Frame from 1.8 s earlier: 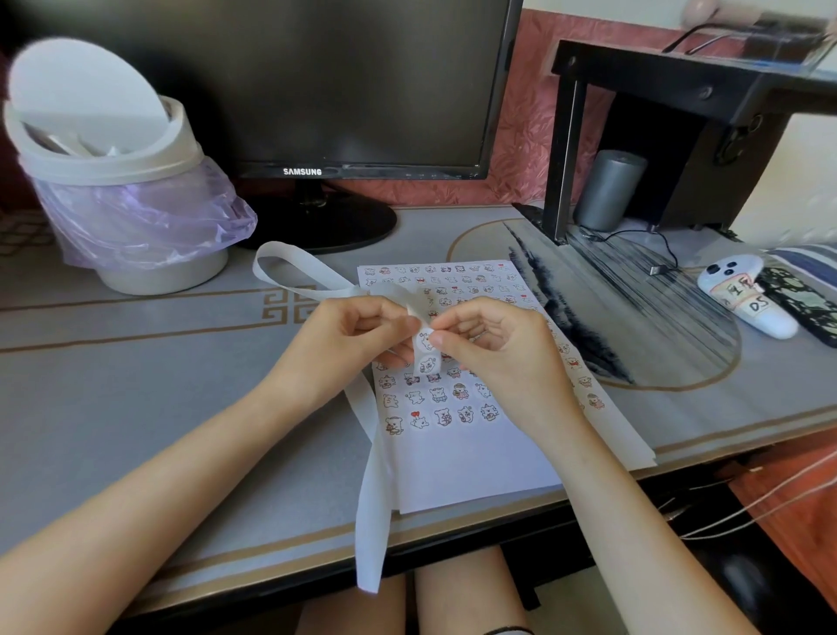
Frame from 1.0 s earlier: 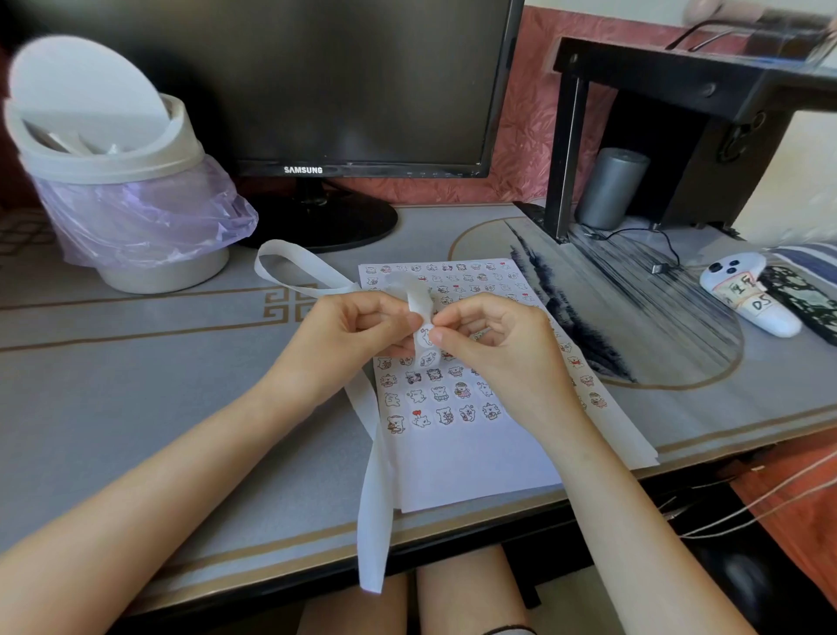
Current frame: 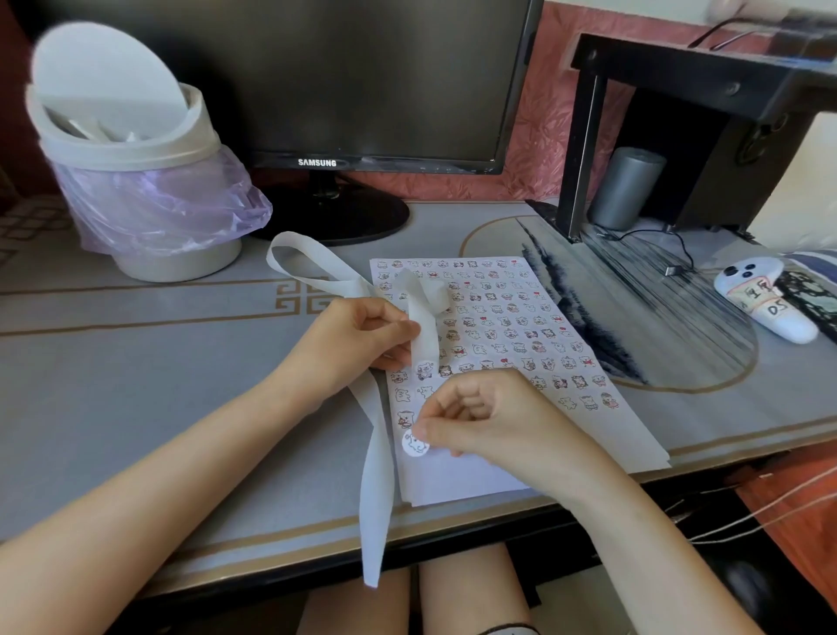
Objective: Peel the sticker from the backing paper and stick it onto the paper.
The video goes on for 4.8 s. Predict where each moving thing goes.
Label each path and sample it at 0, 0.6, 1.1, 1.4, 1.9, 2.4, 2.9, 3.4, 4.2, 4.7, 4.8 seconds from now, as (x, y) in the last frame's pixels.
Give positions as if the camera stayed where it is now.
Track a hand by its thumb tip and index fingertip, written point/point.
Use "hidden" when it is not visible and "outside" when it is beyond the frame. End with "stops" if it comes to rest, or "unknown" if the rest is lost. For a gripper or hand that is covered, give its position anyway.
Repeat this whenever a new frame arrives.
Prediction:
small cartoon sticker: (425, 371) (425, 372) (426, 372) (425, 373) (426, 371) (425, 368) (426, 347) (439, 341) (439, 352) (439, 375) (435, 409)
left hand: (416, 325)/(415, 337) (417, 327)/(417, 338) (419, 327)/(418, 338) (419, 327)/(418, 339) (418, 328)/(417, 339) (415, 322)/(415, 335) (414, 303)/(419, 315) (432, 320)/(433, 332) (438, 331)/(434, 340) (430, 332)/(423, 342) (430, 334)/(423, 343)
right hand: (410, 430)/(414, 428) (404, 428)/(412, 433) (402, 428)/(410, 436) (404, 434)/(417, 435) (395, 424)/(421, 407) (411, 423)/(426, 411) (431, 349)/(439, 334) (445, 338)/(445, 325) (444, 350)/(447, 345) (439, 373)/(447, 372) (434, 405)/(441, 400)

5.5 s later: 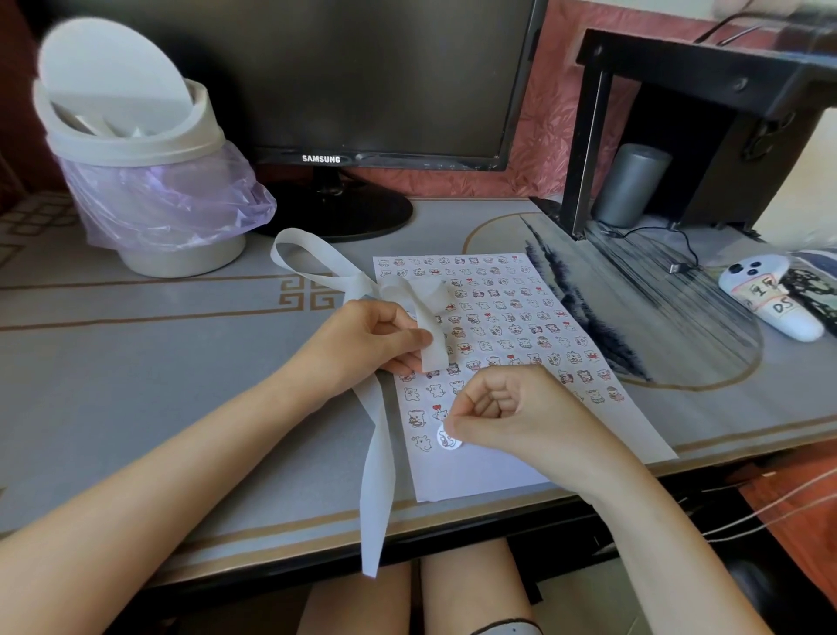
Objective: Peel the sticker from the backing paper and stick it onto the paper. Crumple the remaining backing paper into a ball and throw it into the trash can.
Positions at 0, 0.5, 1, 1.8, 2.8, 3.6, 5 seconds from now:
white backing paper strip: (369, 301) (368, 302) (368, 302) (368, 303) (366, 295) (336, 316) (316, 313)
left hand: (431, 337)/(426, 346) (431, 336)/(426, 347) (431, 336)/(426, 347) (430, 339)/(425, 349) (424, 334)/(420, 336) (327, 310)/(331, 302) (306, 277)/(312, 278)
right hand: (444, 430)/(448, 426) (441, 430)/(447, 425) (440, 430)/(445, 429) (438, 429)/(448, 408) (446, 411)/(452, 403) (344, 280)/(346, 252) (315, 274)/(312, 263)

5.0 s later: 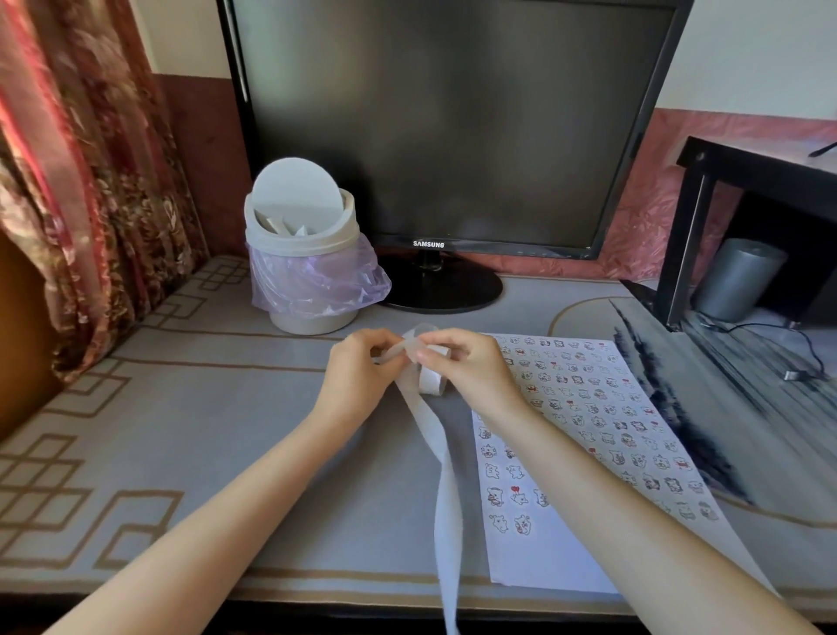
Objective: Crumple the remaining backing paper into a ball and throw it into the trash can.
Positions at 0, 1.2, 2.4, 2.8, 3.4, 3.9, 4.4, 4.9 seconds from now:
white backing paper strip: (413, 382) (415, 387) (413, 370) (376, 356) (372, 346) (369, 328) (372, 326) (387, 304)
left hand: (409, 350)/(414, 353) (413, 312)/(421, 308) (409, 314)/(419, 311) (370, 304)/(384, 300) (363, 306)/(379, 298) (360, 308)/(384, 304) (373, 307)/(410, 321) (388, 294)/(412, 291)
right hand: (416, 350)/(415, 339) (409, 327)/(428, 306) (402, 325)/(409, 311) (383, 348)/(385, 308) (377, 385)/(372, 380) (367, 335)/(360, 314) (380, 337)/(367, 335) (402, 305)/(391, 304)

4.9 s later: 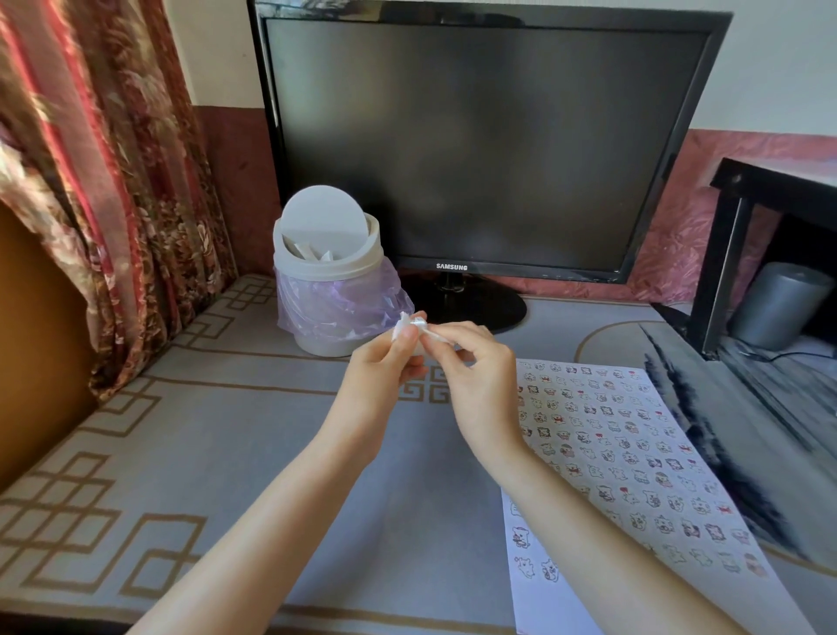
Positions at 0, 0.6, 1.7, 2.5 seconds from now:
white backing paper strip: (411, 333) (403, 333) (350, 230) (346, 246)
left hand: (412, 323)/(436, 318) (396, 330)/(424, 327) (303, 264)/(305, 241) (312, 254)/(315, 273)
right hand: (426, 333)/(415, 333) (393, 351)/(392, 326) (346, 224)/(360, 200) (359, 241)/(353, 231)

